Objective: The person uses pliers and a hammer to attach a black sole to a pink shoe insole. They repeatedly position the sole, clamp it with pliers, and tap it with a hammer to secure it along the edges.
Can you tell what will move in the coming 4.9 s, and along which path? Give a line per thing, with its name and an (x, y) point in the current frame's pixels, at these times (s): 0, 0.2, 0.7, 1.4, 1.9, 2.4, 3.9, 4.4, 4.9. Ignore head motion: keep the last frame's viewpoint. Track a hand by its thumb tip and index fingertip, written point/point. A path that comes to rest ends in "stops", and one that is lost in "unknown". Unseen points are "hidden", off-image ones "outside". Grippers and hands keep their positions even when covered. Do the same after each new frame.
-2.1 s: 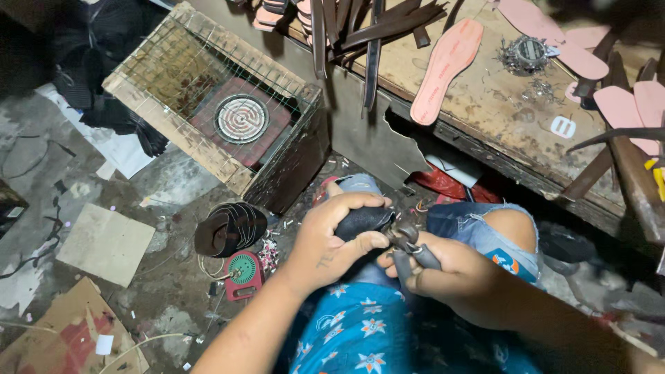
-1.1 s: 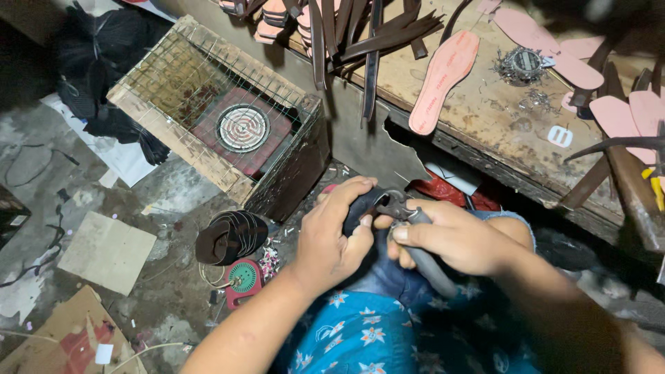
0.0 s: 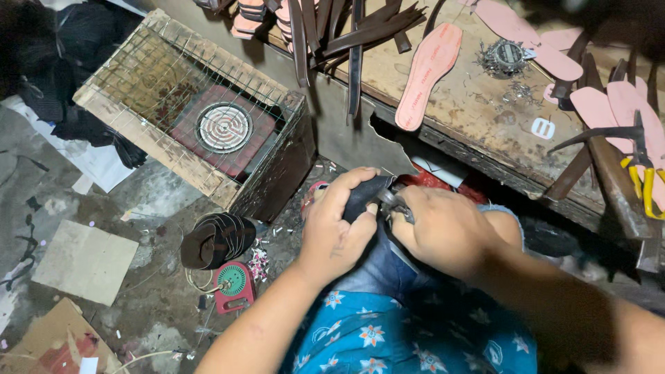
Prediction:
black shoe on a last with pink insole: (365, 196) (355, 190) (385, 184) (411, 225) (414, 215) (400, 222) (392, 247) stops
gray-handled pliers: (399, 208) (388, 202) (414, 195) (423, 255) (432, 237) (420, 240) (405, 271) stops
left hand: (370, 212)/(370, 174) (363, 202)/(362, 166) (394, 200)/(393, 161) (406, 229)/(424, 207) (405, 228)/(415, 200) (394, 236)/(404, 210) (390, 262)/(388, 237) (390, 267)/(389, 235) (388, 270)/(388, 236)
right hand: (394, 221)/(402, 205) (375, 206)/(381, 192) (406, 206)/(419, 195) (421, 286)/(433, 270) (441, 256)/(446, 240) (408, 242)/(423, 228) (401, 276)/(414, 259) (399, 278)/(409, 262) (405, 285)/(408, 269)

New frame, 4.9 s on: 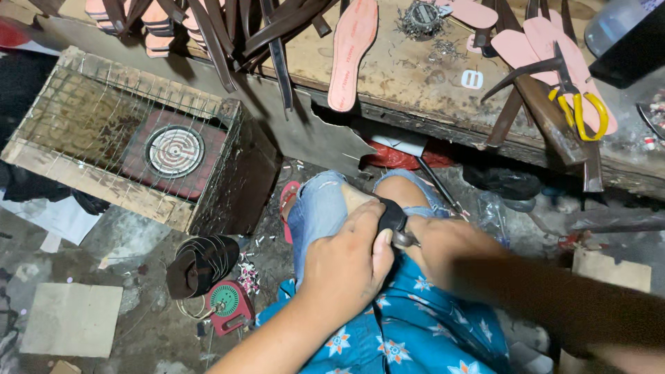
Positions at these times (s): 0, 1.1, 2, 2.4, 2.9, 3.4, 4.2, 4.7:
black shoe on a last with pink insole: (387, 214) (377, 215) (377, 217) (377, 216) (347, 203) (372, 208) (382, 208) (376, 208)
gray-handled pliers: (405, 239) (392, 242) (390, 249) (393, 247) (363, 211) (379, 231) (390, 248) (372, 239)
left hand: (389, 237)/(381, 204) (378, 236)/(369, 207) (378, 244)/(368, 212) (378, 245)/(368, 216) (341, 225)/(339, 195) (363, 215)/(364, 196) (370, 228)/(365, 205) (361, 219)/(361, 197)
right hand: (410, 250)/(409, 234) (393, 250)/(401, 235) (394, 257)/(400, 242) (391, 257)/(400, 245) (369, 224)/(384, 217) (385, 261)/(395, 241) (389, 266)/(379, 250) (378, 271)/(384, 246)

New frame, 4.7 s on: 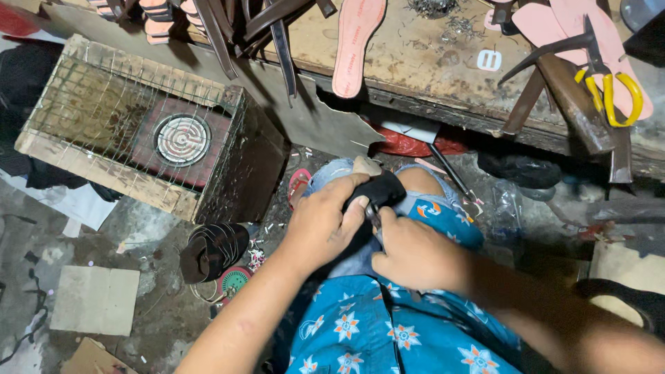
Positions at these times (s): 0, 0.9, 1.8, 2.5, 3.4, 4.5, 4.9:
black shoe on a last with pink insole: (377, 190) (361, 192) (368, 188) (365, 194) (371, 192) (373, 197) (373, 197)
left hand: (361, 202)/(362, 179) (348, 196)/(342, 188) (347, 187)/(349, 176) (344, 205)/(347, 190) (348, 201)/(346, 183) (350, 212)/(341, 199) (353, 212)/(341, 201)
right hand: (381, 256)/(388, 231) (370, 222)/(378, 212) (355, 240)/(345, 222) (361, 223)/(367, 211) (371, 240)/(356, 220) (379, 247)/(363, 231) (385, 238)/(391, 232)

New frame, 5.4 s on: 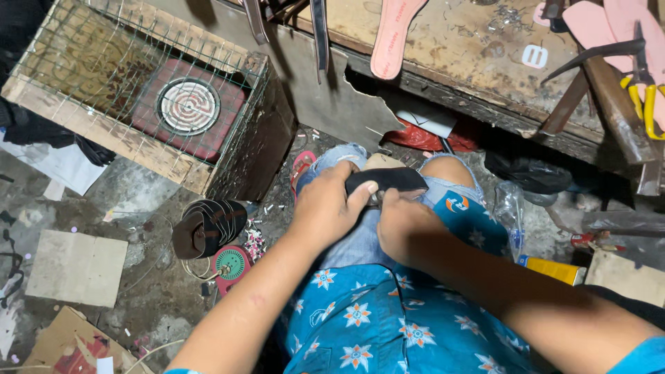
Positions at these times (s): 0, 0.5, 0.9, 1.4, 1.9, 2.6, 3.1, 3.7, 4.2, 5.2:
black shoe on a last with pink insole: (384, 180) (387, 176) (388, 189) (386, 185) (388, 186) (385, 187) (384, 187) (383, 187) (383, 188) (372, 211)
gray-handled pliers: (380, 197) (391, 222) (391, 220) (389, 233) (390, 222) (387, 222) (383, 224) (384, 226) (387, 237) (510, 91)
wooden-handled cobbler's hammer: (609, 98) (609, 98) (609, 98) (609, 98) (609, 98) (609, 98) (609, 98) (609, 98) (609, 98) (606, 84)
left hand: (374, 185)/(356, 176) (363, 187)/(348, 178) (368, 208)/(352, 196) (360, 200)/(348, 190) (362, 212)/(352, 188) (361, 208)/(342, 197) (364, 209)/(339, 198) (360, 214)/(336, 203) (371, 205)/(336, 200) (334, 207)/(332, 194)
right hand: (383, 224)/(394, 212) (374, 224)/(357, 211) (384, 238)/(383, 228) (379, 241)/(369, 227) (383, 243)/(382, 243) (369, 232)/(372, 231) (369, 235)/(369, 226) (364, 236)/(368, 231) (360, 252)/(371, 249) (588, 105)/(617, 85)

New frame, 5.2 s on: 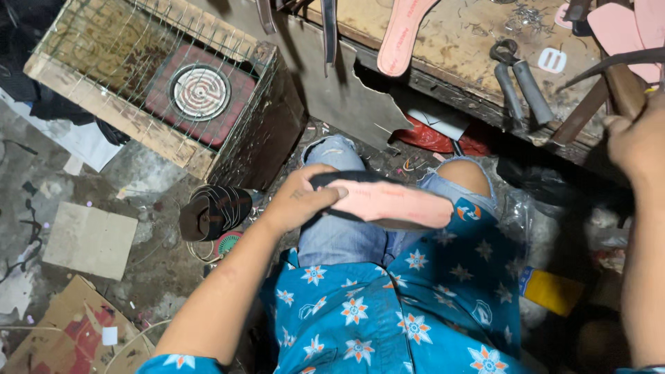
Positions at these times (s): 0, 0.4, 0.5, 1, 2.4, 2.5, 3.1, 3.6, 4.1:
black shoe on a last with pink insole: (380, 202) (388, 186) (382, 187) (376, 202) (369, 204) (372, 205) (382, 205) (374, 199) (376, 193)
wooden-handled cobbler's hammer: (627, 91) (473, 173) (453, 184) (441, 194) (400, 218) (415, 207) (464, 226) (438, 230) (367, 220)
left hand: (344, 194)/(344, 182) (356, 199)/(348, 169) (364, 196)/(354, 165) (355, 211)/(362, 174) (360, 209)/(365, 182) (356, 206)/(361, 180) (360, 211)/(362, 183) (361, 207)/(365, 182) (354, 204)/(359, 182)
right hand: (609, 113)/(642, 94) (485, 195)/(477, 196) (455, 208)/(445, 215) (437, 210)/(431, 201) (402, 221)/(396, 199) (417, 216)/(423, 214) (439, 242)/(422, 237) (373, 224)/(355, 203) (386, 237)/(383, 199)

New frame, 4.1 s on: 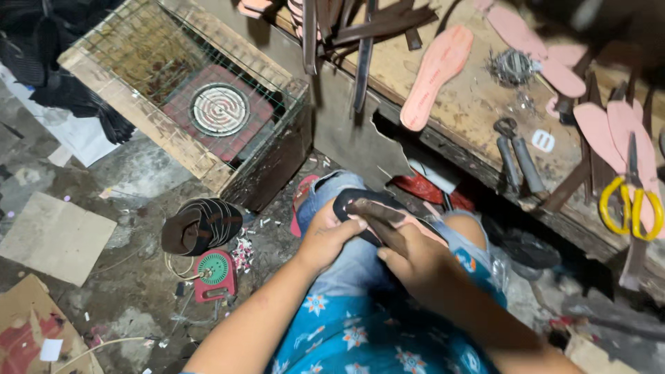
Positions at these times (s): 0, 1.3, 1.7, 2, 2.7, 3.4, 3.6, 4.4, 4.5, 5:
black shoe on a last with pink insole: (382, 216) (381, 220) (314, 217) (316, 223) (359, 226) (437, 255) (429, 255) (404, 270) (404, 269) (410, 271)
wooden-handled cobbler's hammer: (387, 231) (409, 237) (425, 227) (399, 234) (454, 246) (512, 249) (512, 278) outside (471, 318) (505, 332)
left hand: (362, 223)/(369, 204) (346, 212)/(350, 194) (293, 216)/(291, 188) (299, 222)/(295, 193) (365, 234)/(365, 203) (406, 286)/(451, 238) (377, 280)/(433, 246) (357, 291)/(420, 259) (356, 289)/(420, 261) (369, 295)/(430, 259)
right hand: (388, 256)/(388, 222) (401, 278)/(405, 272) (432, 244)/(429, 204) (400, 252)/(402, 214) (450, 271)/(458, 236) (483, 250)/(487, 249) (492, 287)/(494, 280) (466, 337)/(473, 328) (454, 325)/(471, 323) (475, 346)/(474, 334)

